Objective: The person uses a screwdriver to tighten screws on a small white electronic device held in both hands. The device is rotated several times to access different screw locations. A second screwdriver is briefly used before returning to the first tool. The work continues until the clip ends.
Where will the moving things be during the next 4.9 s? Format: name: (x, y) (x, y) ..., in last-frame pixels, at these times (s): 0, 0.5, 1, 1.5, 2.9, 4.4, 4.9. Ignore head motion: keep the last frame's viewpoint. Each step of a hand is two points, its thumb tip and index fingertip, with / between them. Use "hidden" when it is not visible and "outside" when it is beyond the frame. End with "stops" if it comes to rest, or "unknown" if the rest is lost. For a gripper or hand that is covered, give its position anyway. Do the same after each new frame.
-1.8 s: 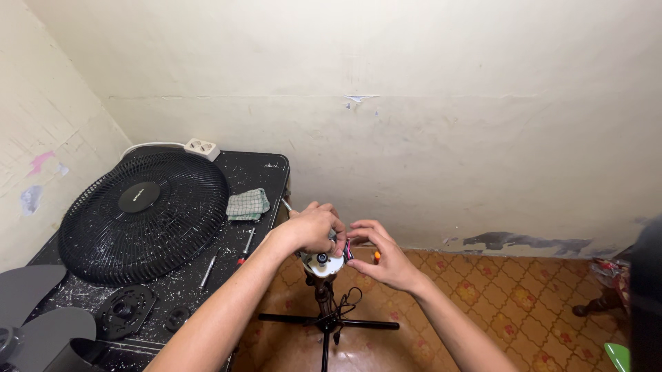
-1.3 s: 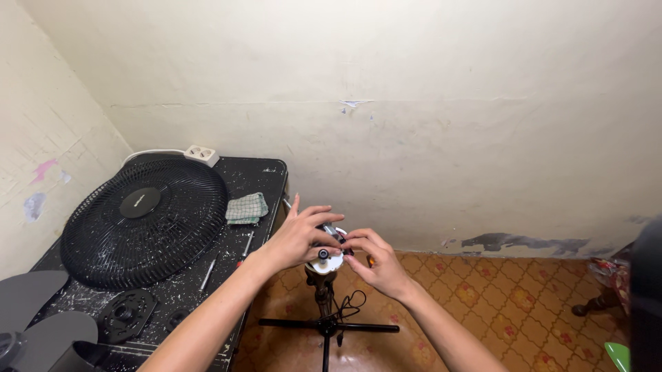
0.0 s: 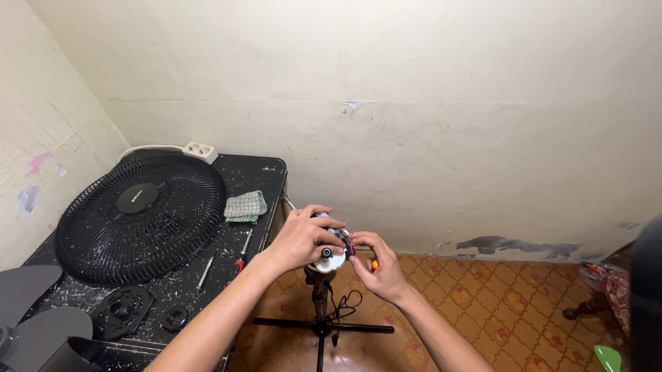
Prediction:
red and yellow screwdriver: (374, 265) (373, 267) (384, 240) (364, 240) (340, 236) stops
left hand: (336, 253)/(341, 246) (338, 258)/(340, 249) (339, 260)/(340, 252) (338, 262)/(340, 252) (327, 260)/(323, 247) (325, 259)/(330, 251) (318, 257)/(328, 250)
right hand: (353, 259)/(354, 243) (351, 263)/(355, 239) (415, 203)/(411, 203) (385, 210)/(380, 214) (342, 232)/(326, 214) (334, 239)/(332, 216) (334, 238)/(334, 218)

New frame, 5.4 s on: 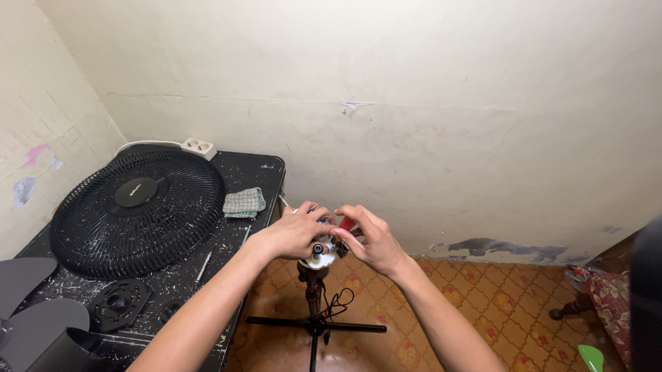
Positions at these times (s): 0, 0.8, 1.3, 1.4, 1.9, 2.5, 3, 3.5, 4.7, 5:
red and yellow screwdriver: (344, 227) (342, 227) (341, 224) (341, 223) (338, 225) (332, 228) stops
left hand: (316, 249)/(332, 235) (322, 253)/(331, 239) (317, 250)/(332, 236) (317, 251)/(330, 239) (319, 251)/(323, 241) (315, 250)/(322, 240) (317, 251)/(324, 240) (318, 249)/(322, 242) (320, 261)/(323, 241) (314, 256)/(327, 238)
right hand: (336, 232)/(338, 211) (332, 233)/(335, 212) (332, 228)/(335, 206) (332, 226)/(336, 204) (337, 230)/(330, 201) (324, 235)/(318, 211) (330, 233)/(323, 211) (320, 245)/(321, 223) (330, 231)/(324, 210) (321, 235)/(320, 215)

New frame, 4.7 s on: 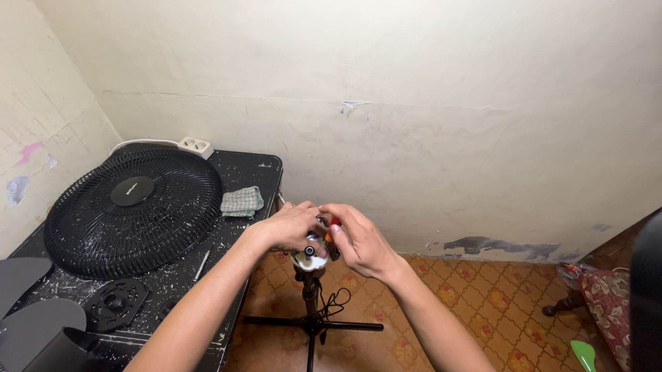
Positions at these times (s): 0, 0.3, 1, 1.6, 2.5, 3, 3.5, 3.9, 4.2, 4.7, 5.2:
red and yellow screwdriver: (332, 228) (332, 228) (335, 229) (330, 235) (334, 230) (330, 226) (336, 226) (336, 219) (332, 221) (331, 220) (331, 213)
silver-white fan motor: (311, 246) (311, 245) (312, 243) (311, 244) (307, 242) (306, 242) (307, 241) (317, 233) stops
left hand: (320, 259)/(322, 238) (314, 253)/(326, 236) (321, 255)/(322, 237) (321, 248)/(328, 225) (318, 254)/(319, 236) (318, 255)/(323, 237) (319, 237)/(327, 228) (329, 245)/(327, 219) (337, 239)/(331, 223) (337, 234)/(333, 221) (336, 227)/(335, 223)
right hand: (330, 228)/(324, 207) (321, 233)/(320, 212) (336, 230)/(327, 209) (323, 241)/(317, 219) (335, 223)/(326, 205) (318, 228)/(326, 217) (320, 226)/(340, 219) (313, 217)/(337, 216) (343, 217)/(341, 205) (338, 255)/(334, 232) (341, 247)/(337, 226)

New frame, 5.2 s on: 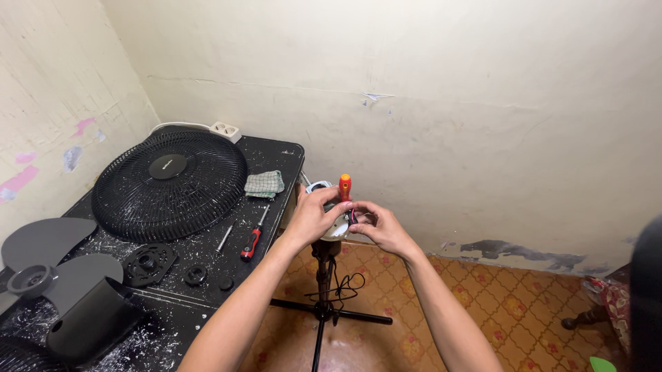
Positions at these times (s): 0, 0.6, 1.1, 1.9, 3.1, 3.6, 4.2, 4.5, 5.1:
red and yellow screwdriver: (344, 191) (347, 195) (347, 195) (355, 196) (355, 198) (363, 210) (373, 214) (361, 204) (354, 201)
left hand: (349, 203)/(348, 201) (352, 206)/(350, 200) (351, 209)/(350, 203) (345, 230)/(350, 208) (343, 227)/(348, 210) (348, 228)/(352, 210) (348, 229)/(345, 221) (349, 228)/(345, 218) (342, 229)/(345, 218)
right hand: (352, 226)/(350, 207) (351, 227)/(350, 207) (355, 237)/(353, 209) (347, 199)/(349, 186) (353, 200)/(345, 174) (365, 208)/(364, 191) (379, 212)/(386, 193) (363, 201)/(364, 179) (351, 200)/(349, 178)

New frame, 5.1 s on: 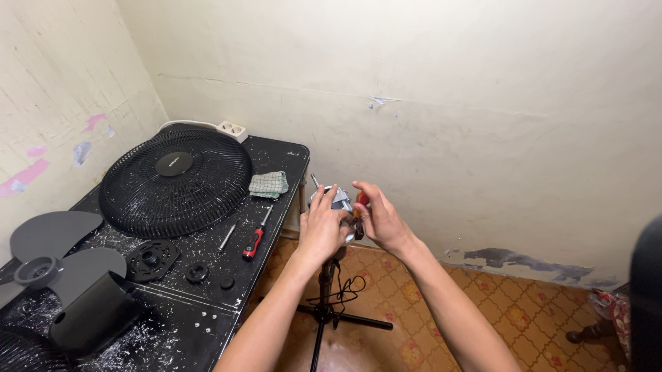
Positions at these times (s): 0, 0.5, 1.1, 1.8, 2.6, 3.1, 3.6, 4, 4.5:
red and yellow screwdriver: (360, 206) (379, 203) (367, 226) (369, 227) (386, 223) (377, 204) (368, 204) (359, 209) (360, 207)
right hand: (357, 204)/(356, 182) (381, 200)/(386, 180) (359, 232)/(354, 212) (359, 230)/(354, 213) (378, 217)/(373, 203) (383, 196)/(386, 182) (370, 198)/(374, 185) (357, 207)/(357, 194) (359, 196)/(357, 182)

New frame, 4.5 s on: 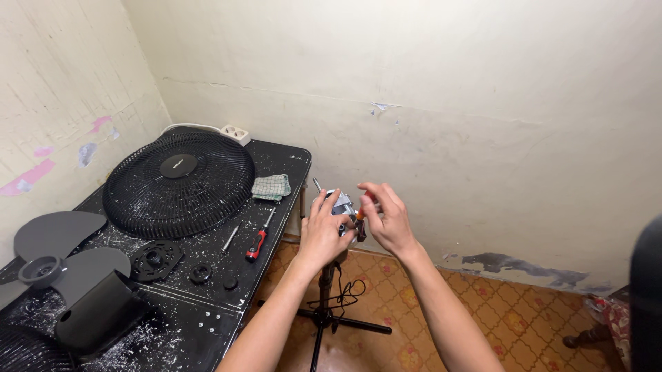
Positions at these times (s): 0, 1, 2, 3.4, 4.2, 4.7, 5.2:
left hand: (352, 236)/(349, 231) (354, 236)/(350, 231) (360, 228)/(358, 221) (361, 222)/(363, 214) (365, 227)/(364, 216) (366, 227)/(367, 222) (369, 227)/(363, 214)
right hand: (362, 199)/(360, 186) (370, 203)/(364, 188) (361, 205)/(349, 193) (368, 204)/(354, 192) (366, 210)/(358, 201) (372, 212)/(356, 197) (373, 217)/(369, 202)

